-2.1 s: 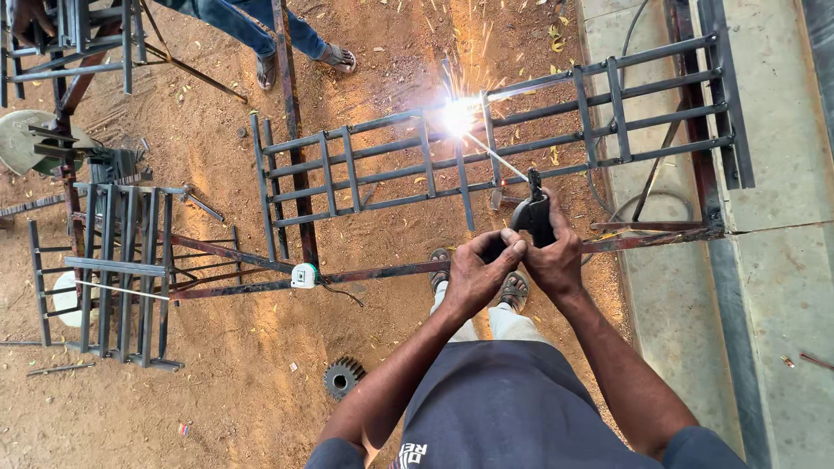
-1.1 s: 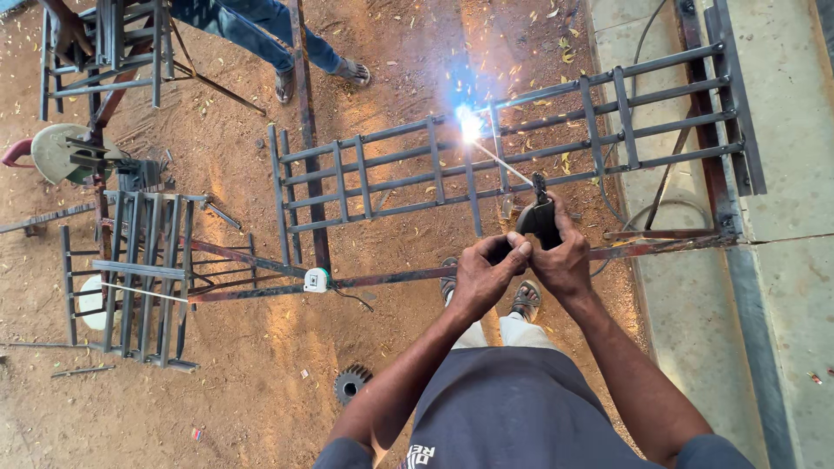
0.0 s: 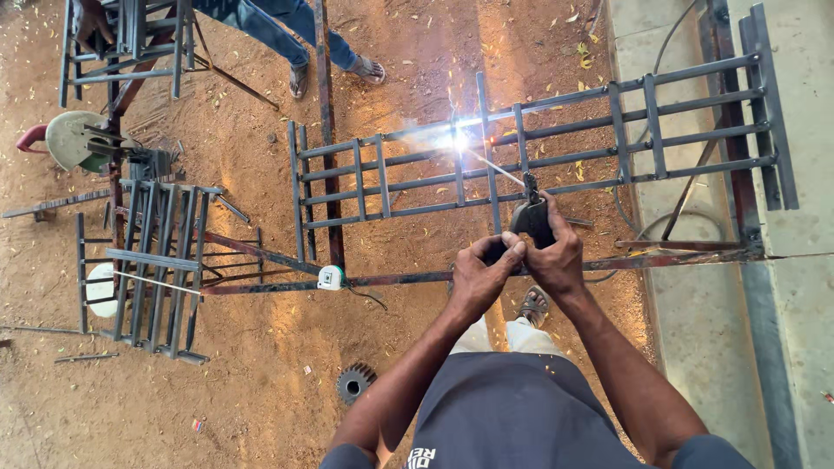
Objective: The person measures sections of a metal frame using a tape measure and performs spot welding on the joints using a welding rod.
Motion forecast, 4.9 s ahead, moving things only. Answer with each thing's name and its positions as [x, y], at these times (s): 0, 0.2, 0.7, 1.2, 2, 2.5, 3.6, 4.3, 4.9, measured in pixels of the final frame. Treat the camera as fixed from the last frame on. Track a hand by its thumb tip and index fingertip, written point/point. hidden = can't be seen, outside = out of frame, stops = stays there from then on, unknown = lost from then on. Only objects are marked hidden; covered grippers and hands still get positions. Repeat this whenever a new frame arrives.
black welding electrode holder with rod: [530, 220] [528, 221] [530, 223] [533, 221] [524, 285] [466, 280] [459, 274] [457, 272] [446, 272]
left hand: [520, 247]/[515, 241] [519, 247]/[516, 243] [518, 248]/[514, 242] [523, 247]/[515, 241] [515, 294]/[523, 298] [465, 282]/[476, 290] [460, 278]/[473, 287] [456, 277]/[469, 286] [442, 278]/[458, 280]
right hand: [506, 234]/[537, 192] [508, 235]/[536, 194] [505, 237]/[533, 197] [509, 236]/[539, 191] [520, 308]/[545, 260] [462, 300]/[467, 260] [455, 299]/[456, 257] [452, 297]/[457, 254] [439, 296]/[438, 255]

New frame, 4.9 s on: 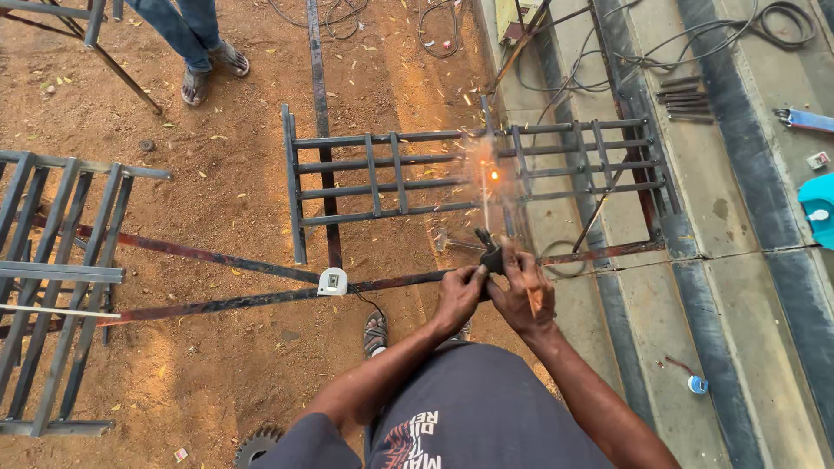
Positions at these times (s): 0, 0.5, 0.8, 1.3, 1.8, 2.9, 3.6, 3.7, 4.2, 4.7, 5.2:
black welding electrode holder with rod: [491, 259] [474, 262] [472, 263] [472, 263] [472, 264] [492, 195] [489, 195] [489, 194] [486, 193] [469, 196] [468, 197]
left hand: [483, 267]/[487, 272] [469, 270]/[474, 279] [468, 270]/[475, 279] [467, 270]/[473, 278] [467, 271]/[473, 278] [492, 207]/[484, 205] [490, 207]/[485, 206] [490, 207]/[485, 206] [485, 205]/[477, 202] [471, 208]/[467, 208] [470, 208]/[465, 208]
right hand: [488, 282]/[503, 236] [473, 287]/[486, 238] [471, 287]/[484, 239] [472, 288]/[483, 238] [472, 287]/[483, 238] [491, 207]/[506, 162] [492, 210]/[502, 165] [492, 210]/[501, 164] [487, 206]/[495, 164] [469, 211]/[475, 170] [470, 211]/[476, 171]

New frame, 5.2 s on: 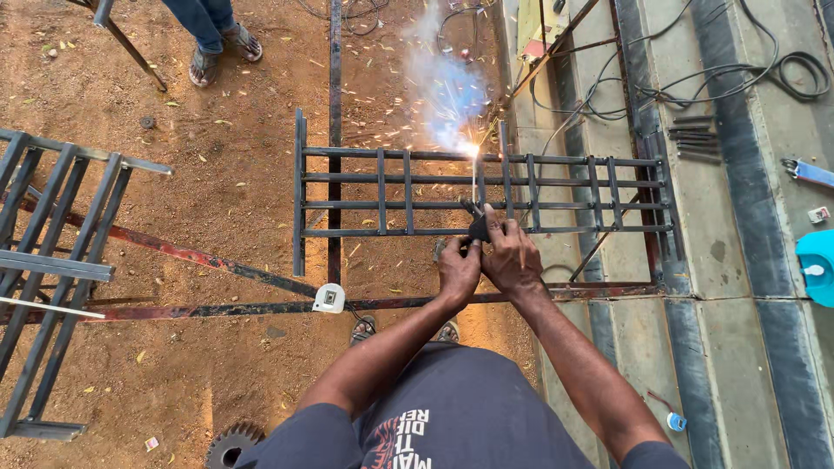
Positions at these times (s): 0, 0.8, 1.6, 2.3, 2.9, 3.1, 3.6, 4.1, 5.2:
black welding electrode holder with rod: [478, 227] [478, 227] [499, 266] [561, 307] [556, 303] [556, 303] [554, 306] [552, 307] [576, 306]
left hand: [479, 238]/[473, 236] [480, 236]/[474, 234] [494, 275]/[490, 275] [550, 322]/[539, 323] [546, 318]/[532, 318] [548, 317]/[534, 318] [544, 319]/[533, 318] [539, 320]/[529, 319] [569, 324]/[554, 319]
right hand: [479, 242]/[489, 203] [481, 242]/[490, 203] [496, 281]/[518, 240] [540, 320]/[570, 288] [540, 319]/[570, 280] [538, 320]/[566, 279] [535, 324]/[567, 282] [535, 325]/[566, 282] [560, 320]/[589, 287]

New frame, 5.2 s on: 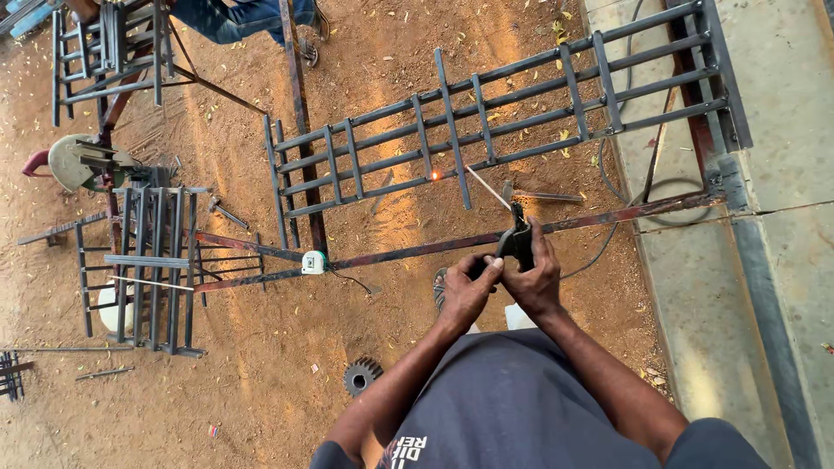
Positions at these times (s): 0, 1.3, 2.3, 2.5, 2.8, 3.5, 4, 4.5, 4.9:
black welding electrode holder with rod: [517, 242] [519, 241] [434, 229] [354, 221] [330, 211] [374, 211] [345, 204] [323, 210] [327, 202]
left hand: [500, 263]/[497, 259] [501, 259]/[501, 259] [421, 250]/[429, 237] [340, 239]/[348, 220] [310, 232]/[321, 215] [353, 231]/[358, 209] [308, 228]/[315, 209] [326, 235]/[334, 223] [328, 225]/[338, 213]
right hand: [497, 260]/[536, 217] [495, 262]/[533, 212] [431, 255]/[437, 230] [360, 237]/[361, 223] [320, 236]/[348, 212] [360, 230]/[397, 204] [353, 237]/[363, 201] [327, 234]/[324, 203] [335, 220]/[331, 192]

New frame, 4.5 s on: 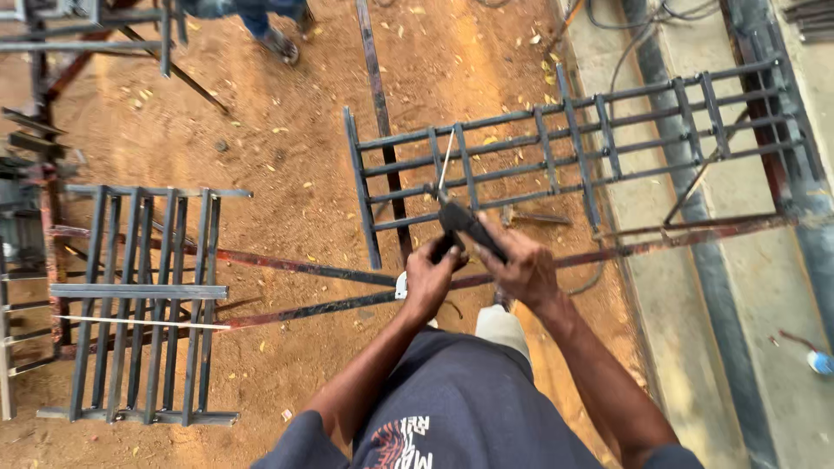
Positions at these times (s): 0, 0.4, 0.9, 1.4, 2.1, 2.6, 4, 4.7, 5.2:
black welding electrode holder with rod: [461, 223] [456, 213] [456, 206] [457, 206] [459, 218] [462, 230] [465, 231] [433, 213] [432, 202]
left hand: [455, 251]/[453, 238] [457, 240]/[458, 226] [460, 235]/[462, 223] [461, 235]/[463, 221] [460, 240]/[460, 234] [463, 260]/[465, 252] [468, 262]/[471, 256] [440, 242]/[442, 232] [438, 232]/[439, 223]
right hand: [480, 250]/[485, 213] [473, 235]/[476, 201] [473, 228]/[477, 195] [473, 229]/[480, 196] [470, 231]/[475, 201] [477, 252]/[484, 220] [483, 254]/[487, 222] [451, 237]/[454, 205] [449, 224]/[453, 193]

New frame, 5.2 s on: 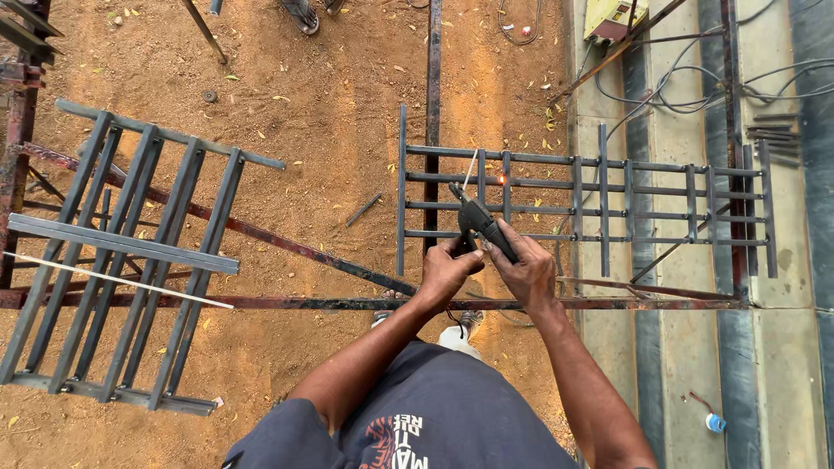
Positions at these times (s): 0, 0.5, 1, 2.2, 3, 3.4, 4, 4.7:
black welding electrode holder with rod: [477, 223] [475, 225] [476, 225] [478, 249] [479, 251] [479, 252] [479, 252] [526, 290]
left hand: [479, 253]/[476, 244] [479, 256]/[478, 247] [479, 255]/[479, 252] [479, 280]/[479, 272] [481, 283]/[481, 277] [482, 283]/[483, 276] [481, 282]/[482, 275] [514, 299]/[515, 295]
right hand: [489, 248]/[501, 220] [487, 251]/[499, 222] [488, 251]/[500, 223] [494, 275]/[502, 246] [495, 278]/[505, 250] [495, 279]/[505, 250] [494, 280]/[504, 252] [531, 306]/[515, 303]

